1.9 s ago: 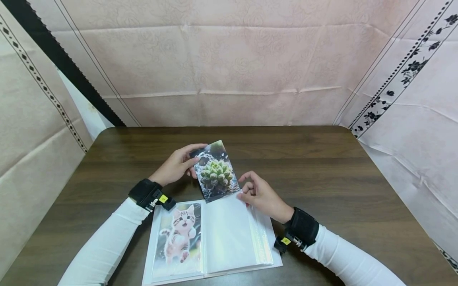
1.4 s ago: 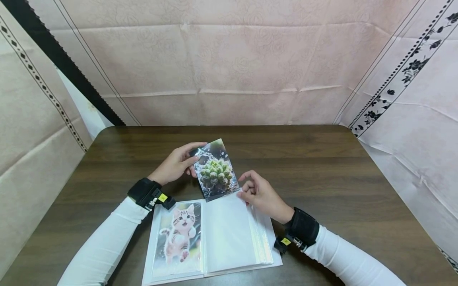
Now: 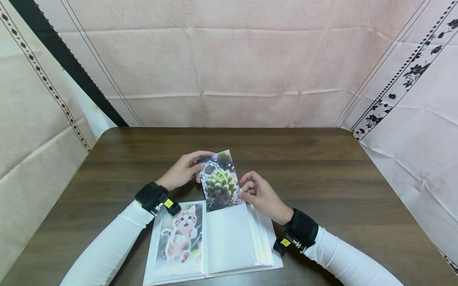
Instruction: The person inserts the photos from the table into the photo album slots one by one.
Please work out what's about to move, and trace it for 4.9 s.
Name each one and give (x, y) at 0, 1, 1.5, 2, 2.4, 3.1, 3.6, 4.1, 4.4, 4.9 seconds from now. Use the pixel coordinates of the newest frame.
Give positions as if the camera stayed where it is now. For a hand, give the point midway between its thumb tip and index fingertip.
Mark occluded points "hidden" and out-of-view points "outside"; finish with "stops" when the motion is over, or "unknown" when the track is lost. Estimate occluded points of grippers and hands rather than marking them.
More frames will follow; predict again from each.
succulent plant photo: (220, 181) (222, 188) (223, 191) (225, 195) (225, 198) (226, 203) (227, 206) (227, 211) (227, 215) (228, 218)
left hand: (208, 160) (211, 165) (212, 168) (213, 171) (214, 174) (214, 177) (215, 180) (217, 184) (218, 186) (218, 189)

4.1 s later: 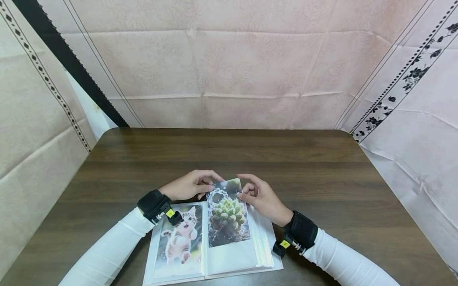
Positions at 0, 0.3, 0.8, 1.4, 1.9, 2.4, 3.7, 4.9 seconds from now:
succulent plant photo: (228, 212) (228, 216) (228, 219) (228, 223) (229, 228) (230, 231) (233, 234) (233, 234)
left hand: (217, 185) (218, 187) (219, 190) (219, 191) (220, 195) (220, 197) (179, 207) (182, 194)
right hand: (237, 185) (237, 187) (237, 190) (237, 191) (237, 193) (237, 194) (236, 204) (241, 209)

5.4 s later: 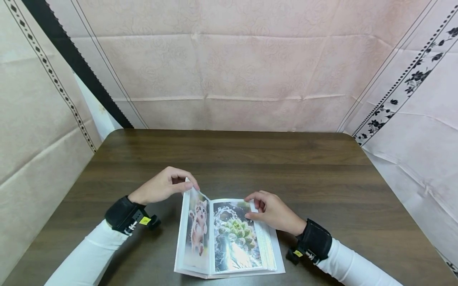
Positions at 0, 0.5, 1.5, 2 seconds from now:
white photo album: (218, 236) (230, 235) (239, 236) hidden
left hand: (193, 188) (210, 193) (233, 201) unknown

